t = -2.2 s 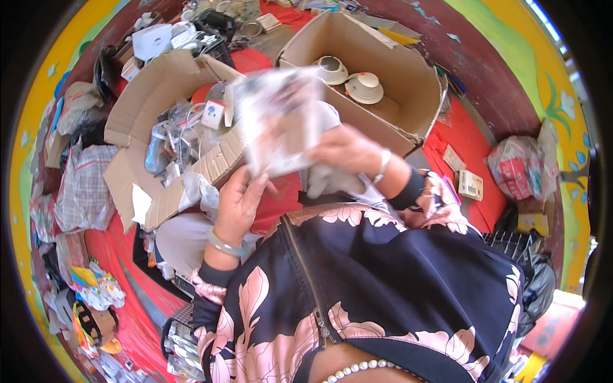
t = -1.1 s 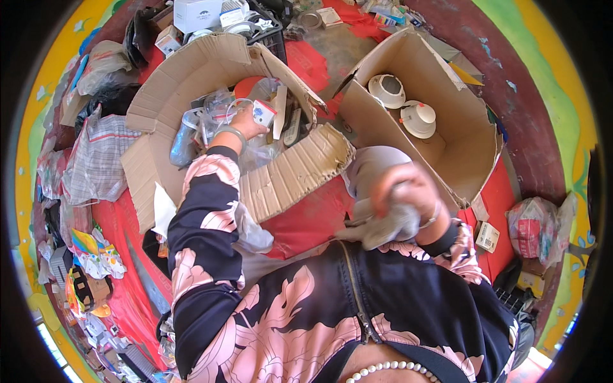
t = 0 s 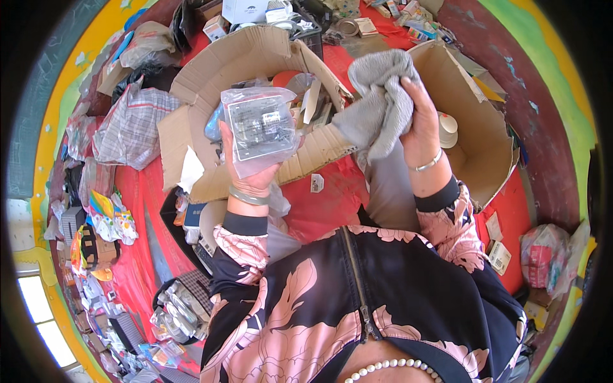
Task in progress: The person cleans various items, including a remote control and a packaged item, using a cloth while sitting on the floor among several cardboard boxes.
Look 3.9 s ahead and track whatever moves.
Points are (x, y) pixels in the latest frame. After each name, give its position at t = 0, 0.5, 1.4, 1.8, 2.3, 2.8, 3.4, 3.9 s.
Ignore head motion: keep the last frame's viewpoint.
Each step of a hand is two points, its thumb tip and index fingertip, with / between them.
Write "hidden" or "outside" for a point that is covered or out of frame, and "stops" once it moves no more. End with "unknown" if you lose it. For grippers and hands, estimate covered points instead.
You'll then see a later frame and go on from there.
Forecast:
gray cleaning cloth: (377, 101) (234, 126) (255, 118) (304, 95) (291, 131) (287, 119) (272, 142) (299, 108)
white wall socket in clear bag: (260, 129) (263, 164) (262, 155) (264, 148) (256, 117) (255, 121) (254, 116) (282, 131)
left hand: (218, 123)/(262, 98) (248, 133)/(266, 116) (236, 138)/(262, 120) (233, 137)/(265, 116) (278, 135)/(238, 104) (272, 131)/(265, 111) (288, 148)/(286, 127) (290, 145)/(288, 125)
right hand: (405, 81)/(393, 67) (244, 125)/(237, 108) (252, 126)/(252, 110) (305, 60)/(300, 73) (271, 100)/(274, 87) (287, 81)/(279, 83) (262, 126)/(275, 114) (306, 65)/(300, 67)

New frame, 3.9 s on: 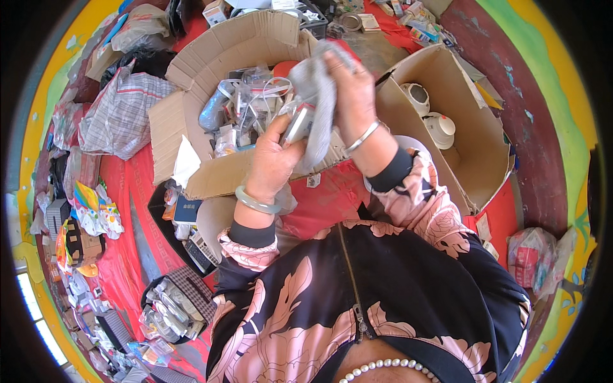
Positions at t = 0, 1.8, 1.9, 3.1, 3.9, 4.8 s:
gray cleaning cloth: (317, 101) (247, 160) (255, 160) (304, 69) (241, 94) (316, 80)
white wall socket in clear bag: (298, 124) (207, 130) (203, 129) (283, 115) hidden (288, 112)
left hand: (304, 140)/(302, 118) (183, 136)/(197, 113) (179, 135)/(188, 113) (282, 120)/(275, 102) (298, 140)/(298, 135) (291, 121)/(289, 105)
right hand: (330, 56)/(321, 57) (267, 172)/(261, 160) (272, 169)/(271, 159) (297, 76)/(310, 78) (271, 136)/(287, 120) (299, 87)/(311, 87)

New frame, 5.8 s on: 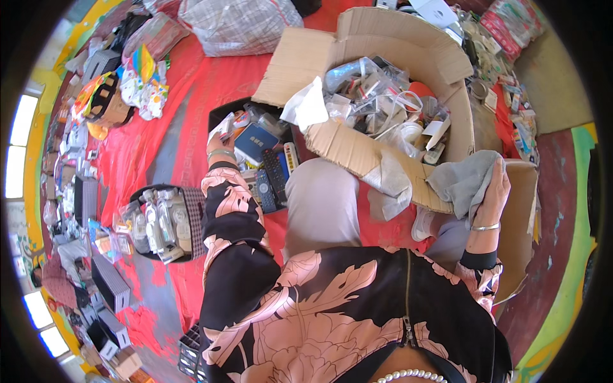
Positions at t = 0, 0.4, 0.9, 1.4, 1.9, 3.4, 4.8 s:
gray cleaning cloth: (465, 182) (464, 178) (480, 193) (479, 198) (481, 194) (470, 148) (468, 132)
white wall socket in clear bag: (223, 127) (225, 124) (229, 124) (235, 124) stops
white switch in red-striped zip bag: (338, 108) (338, 108) (338, 108) (331, 117) (325, 124) (466, 139) (436, 124)
left hand: (215, 132)/(218, 132) (222, 144)/(218, 144) (339, 44)/(338, 49) (335, 127)/(328, 113) (321, 112)/(324, 113) (448, 110)/(450, 112) (441, 125)/(450, 124)
right hand: (498, 158)/(486, 156) (498, 161)/(487, 157) (519, 185)/(506, 171) (517, 195)/(504, 180) (514, 189)/(501, 176) (484, 126)/(475, 118) (467, 142)/(481, 115)

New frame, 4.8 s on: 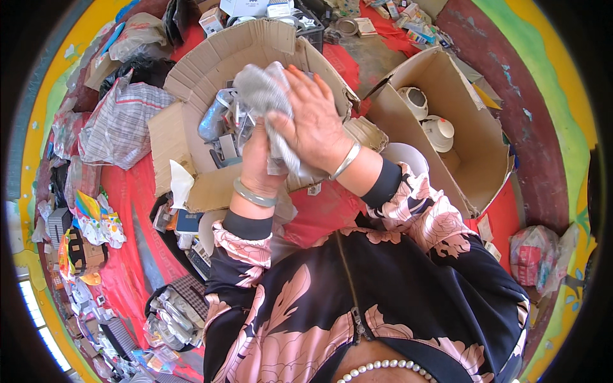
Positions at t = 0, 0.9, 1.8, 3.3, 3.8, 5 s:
gray cleaning cloth: (268, 105) (216, 116) (284, 93) (327, 83) (293, 98) (274, 118)
white switch in red-striped zip bag: (248, 123) hidden (255, 113) (244, 107) (260, 91) (230, 126)
left hand: (258, 117)/(276, 103) (246, 127)/(270, 104) (256, 116)/(263, 96) (234, 117)/(228, 98) (260, 110)/(251, 92) (198, 123)/(238, 94)
right hand: (270, 116)/(273, 78) (266, 151)/(247, 122) (274, 105)/(281, 83) (344, 49)/(330, 64) (284, 86)/(290, 69) (281, 159)/(280, 145)

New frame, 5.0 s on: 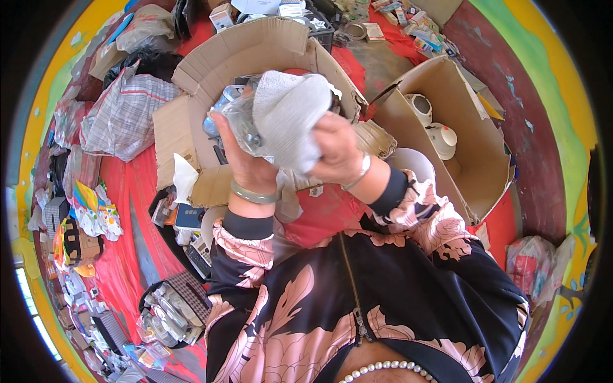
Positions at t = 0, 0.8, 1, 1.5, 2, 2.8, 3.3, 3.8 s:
gray cleaning cloth: (290, 115) (286, 110) (308, 113) (277, 107) (316, 121) (249, 136) (365, 86) (322, 113)
white switch in red-striped zip bag: (245, 120) (262, 111) (285, 111) (253, 116) (224, 121) (205, 121) (222, 119) (285, 107)
left hand: (210, 115)/(253, 89) (263, 117)/(287, 98) (268, 124)/(284, 82) (267, 126)/(282, 107) (173, 125)/(210, 81) (197, 133)/(225, 100) (173, 127)/(218, 80) (241, 125)/(285, 86)
right hand: (294, 156)/(294, 142) (284, 120)/(290, 92) (307, 90)/(295, 86) (277, 128)/(281, 95) (325, 87)/(312, 91) (256, 200)/(238, 182) (407, 51)/(357, 39) (323, 84)/(310, 83)

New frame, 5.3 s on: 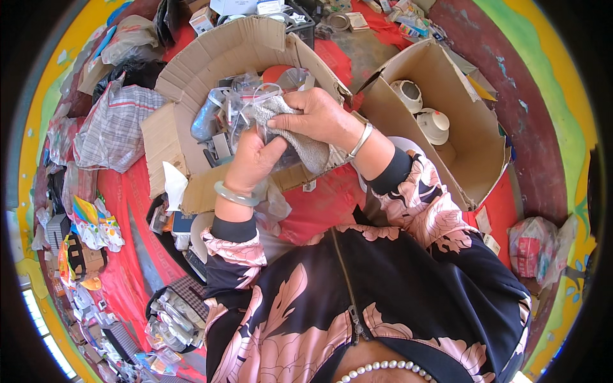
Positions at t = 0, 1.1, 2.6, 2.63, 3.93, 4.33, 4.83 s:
gray cleaning cloth: (299, 142) (305, 112) (282, 96) (284, 115) (255, 105) (254, 117) (306, 86)
white switch in red-striped zip bag: (268, 129) (267, 118) (233, 112) (232, 113) (235, 95) (226, 104) (215, 117)
left hand: (284, 135)/(289, 119) (241, 115)/(260, 104) (201, 119)/(219, 101) (197, 120)/(214, 101) (210, 119)/(244, 95) (236, 116)/(262, 101) (172, 127)/(207, 90)
right hand: (273, 123)/(285, 120) (309, 70)/(296, 74) (270, 105)/(271, 92) (276, 98)/(276, 91) (256, 166)/(236, 141) (254, 113)/(254, 84) (328, 41)/(304, 43)

